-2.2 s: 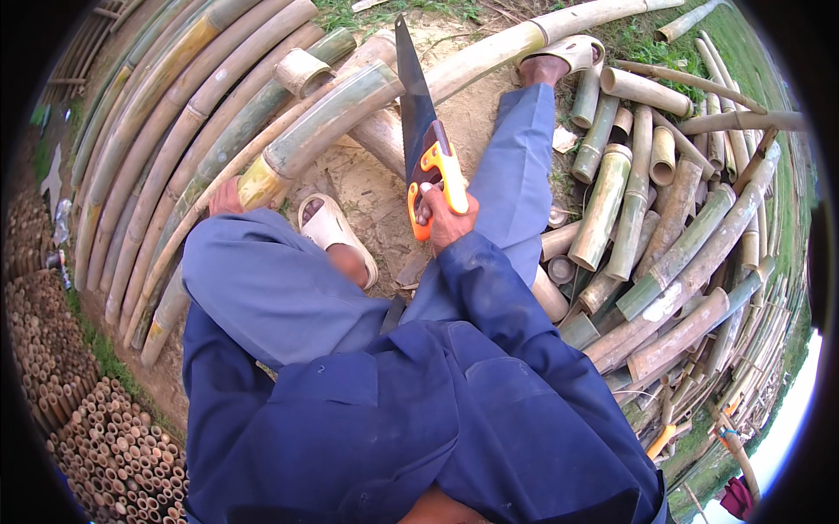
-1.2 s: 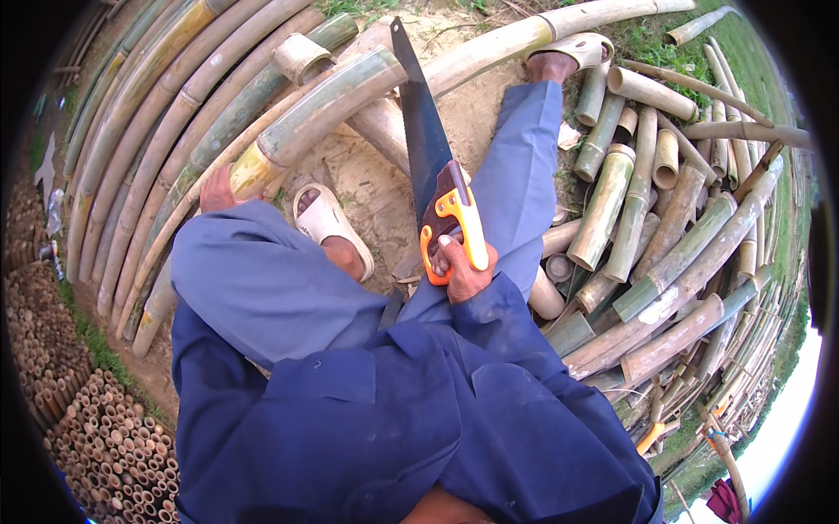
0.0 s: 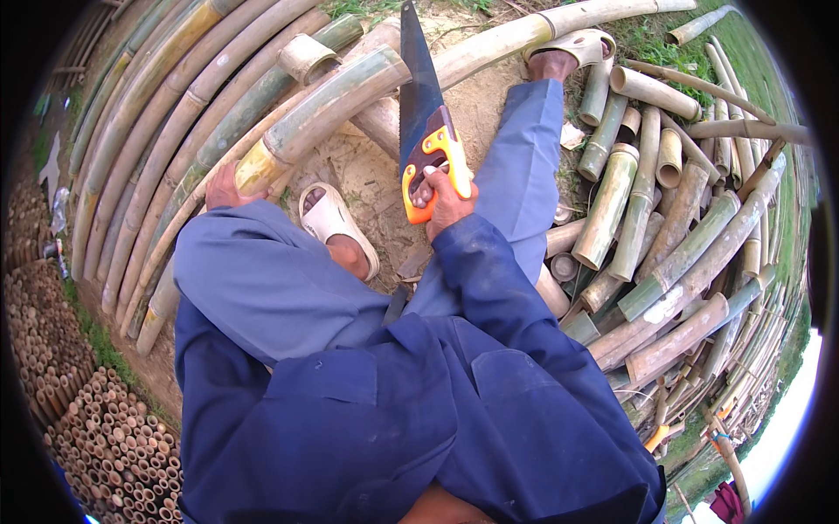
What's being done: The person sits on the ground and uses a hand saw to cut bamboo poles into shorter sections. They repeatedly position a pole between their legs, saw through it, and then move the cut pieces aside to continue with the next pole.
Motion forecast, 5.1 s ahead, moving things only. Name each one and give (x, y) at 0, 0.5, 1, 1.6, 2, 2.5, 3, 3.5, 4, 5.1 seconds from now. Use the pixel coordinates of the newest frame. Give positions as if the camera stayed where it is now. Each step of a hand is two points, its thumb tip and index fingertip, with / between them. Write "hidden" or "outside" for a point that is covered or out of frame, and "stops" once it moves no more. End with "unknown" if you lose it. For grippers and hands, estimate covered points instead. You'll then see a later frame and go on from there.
hand saw with orange handle: (425, 121) (447, 164) (424, 150) (479, 138) (610, 207) (577, 192) hidden hidden hidden (567, 192)
thick bamboo pole with yellow patch: (258, 168) (257, 168) (257, 167) (252, 157) (255, 155) (278, 184) (234, 234) (235, 250) (163, 161) hidden
left hand: (265, 191)/(237, 161) (264, 190)/(238, 161) (264, 189)/(238, 160) (257, 181)/(235, 157) (257, 180)/(234, 147) (269, 197)/(259, 180) (238, 237)/(224, 235) (208, 252)/(222, 238) (123, 188)/(145, 178) (266, 237)/(231, 187)
right hand: (428, 176)/(437, 176) (455, 229)/(460, 233) (430, 211)/(435, 219) (493, 201)/(501, 201) (589, 242)/(593, 244) (568, 250)/(573, 233) (440, 103)/(461, 96) (455, 119)/(459, 112) (424, 75)/(433, 67) (497, 178)/(506, 144)

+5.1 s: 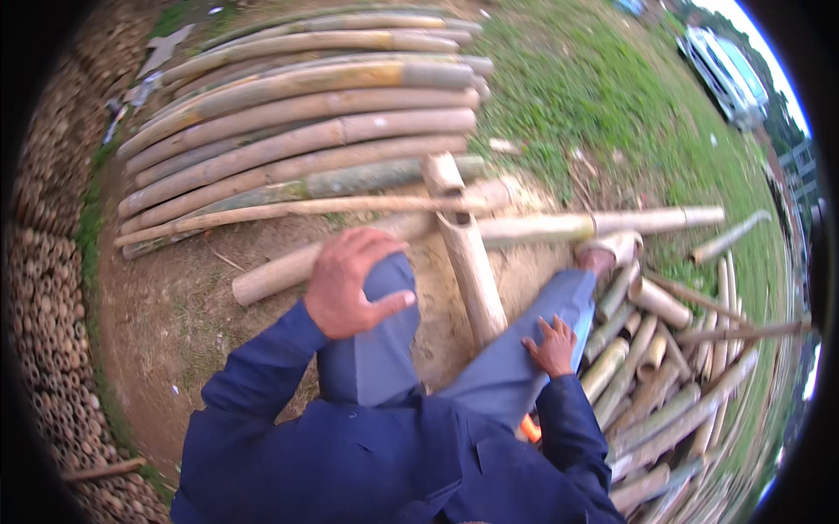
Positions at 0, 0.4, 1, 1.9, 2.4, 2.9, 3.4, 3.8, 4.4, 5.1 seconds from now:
thick pale bamboo pole with green patch: (583, 225) (583, 225) (605, 224) (565, 211) (447, 216) (432, 217) (457, 214) (491, 205) (446, 234) (413, 260)
left hand: (408, 294)/(400, 243) (504, 214)/(504, 191) (498, 247)/(497, 218) (322, 234)/(325, 179) (204, 276)/(209, 230) (295, 222)/(295, 174) (437, 238)/(435, 187) (487, 228)/(477, 185) (380, 255)/(377, 218) (295, 303)/(299, 264)
right hand: (524, 336)/(540, 314) (497, 354)/(504, 343) (515, 350)/(519, 342) (505, 342)/(511, 334) (509, 348)/(515, 337) (513, 348)/(518, 338) (512, 348)/(517, 338) (509, 348)/(515, 339) (509, 346)/(515, 336) (512, 348)/(522, 331)

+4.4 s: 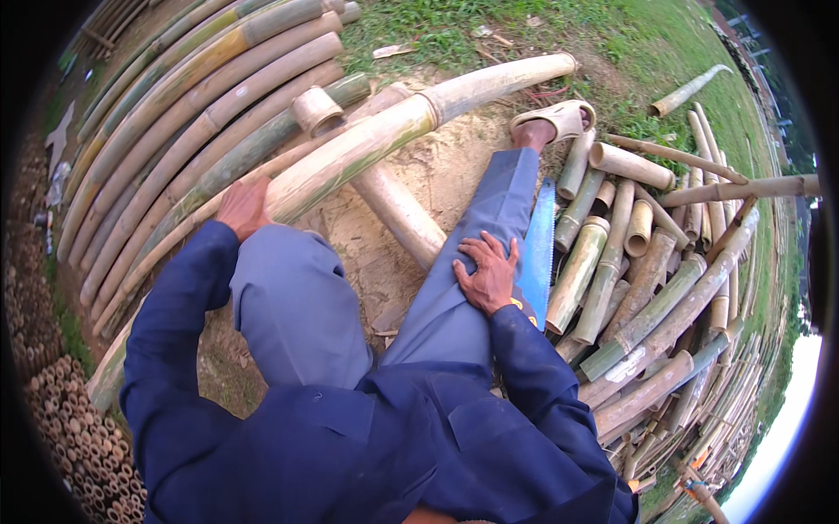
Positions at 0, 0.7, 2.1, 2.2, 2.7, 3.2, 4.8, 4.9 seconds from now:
thick pale bamboo pole with green patch: (315, 177) (313, 212) (268, 276) (274, 281) (265, 287) (265, 287) (366, 251) (367, 251)
thin bamboo measuring stick: (210, 210) (210, 210) (222, 226) (224, 222) (244, 179) (254, 258) (356, 247) (356, 246)
left hand: (280, 223)/(264, 188) (241, 300)/(227, 264) (265, 307)/(248, 280) (259, 275)/(256, 277) (237, 242)/(232, 245) (180, 302)/(191, 297) (271, 284)/(269, 257) (270, 284)/(268, 257)
right hand: (458, 264)/(463, 249) (462, 264)/(468, 242) (303, 193)/(302, 174) (314, 190)/(310, 171) (375, 167)/(371, 151) (460, 154)/(448, 142) (418, 227)/(396, 195) (419, 231)/(393, 195)

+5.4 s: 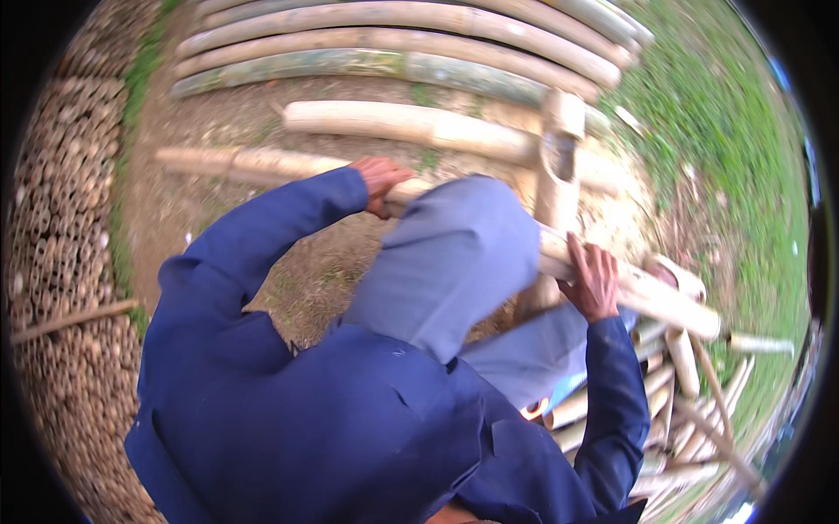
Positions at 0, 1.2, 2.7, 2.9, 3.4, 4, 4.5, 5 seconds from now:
hand saw with orange handle: (561, 393) (561, 393) (653, 388) (617, 291) (590, 251) (593, 257) (584, 274) (581, 298)
thick pale bamboo pole with green patch: (409, 200) (493, 154) (506, 163) stops
thin bamboo measuring stick: (393, 186) (423, 115) stops
left hand: (383, 210)/(409, 177) (471, 167)/(498, 106) (469, 166)/(492, 123) stops
right hand: (565, 281)/(570, 231) (533, 196)/(563, 161) (594, 448)/(596, 441) (591, 373)/(599, 368) (568, 323)/(572, 329) (569, 336)/(575, 331) (562, 346)/(567, 343) (566, 357)/(575, 347)

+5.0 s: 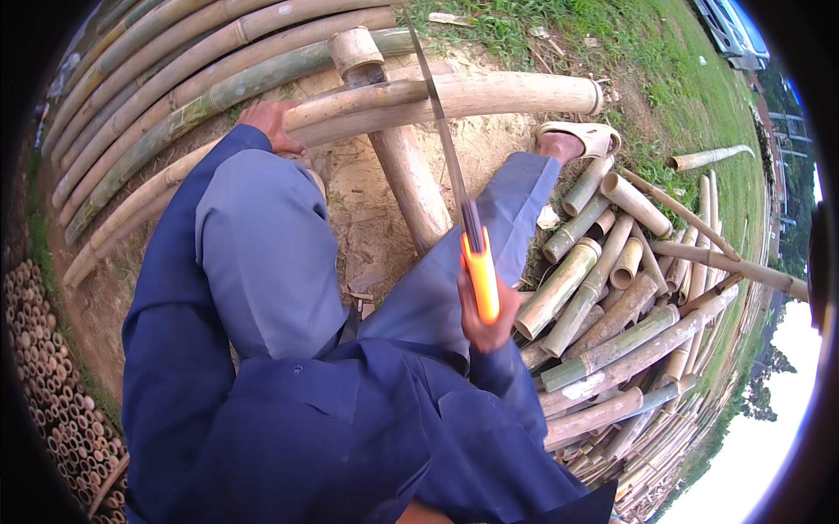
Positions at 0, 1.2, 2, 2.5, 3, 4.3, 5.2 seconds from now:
hand saw with orange handle: (464, 203) (447, 124) (438, 98) (427, 72) (459, 137) (461, 181) (448, 156)
thick pale bamboo pole with green patch: (317, 131) (294, 121) (269, 132) (282, 127) (284, 126) (288, 122) (293, 124)
thin bamboo measuring stick: (249, 128) (220, 72) stops
left hand: (296, 151)/(297, 100) (354, 136)/(330, 79) (260, 146)/(238, 87) (236, 167)/(225, 130) (233, 166)/(224, 127) stops
right hand: (463, 269)/(468, 254) (454, 201)/(457, 185) (449, 172)/(451, 163) (442, 133)/(448, 143) (469, 208)/(469, 196) (472, 253)/(474, 240) (446, 236)/(451, 217)

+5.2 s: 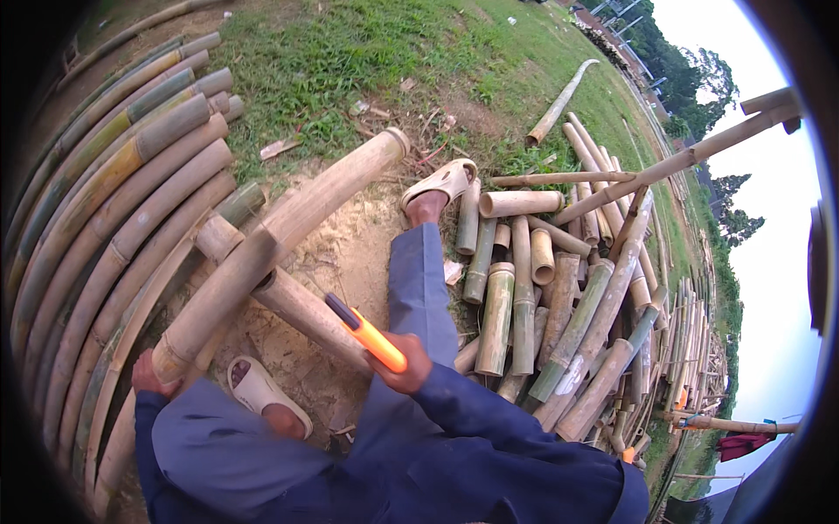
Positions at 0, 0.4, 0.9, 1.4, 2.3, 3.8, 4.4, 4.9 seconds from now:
hand saw with orange handle: (336, 305) (307, 262) (318, 266) (319, 263) (301, 251) (303, 266) (308, 261) (311, 266)
right hand: (373, 362)/(368, 345) (351, 319)/(349, 312) (360, 326)/(359, 320) (364, 324)/(363, 317) (339, 302)/(342, 300) (335, 320)/(339, 314) (350, 317)/(355, 314) (351, 323)/(353, 316)

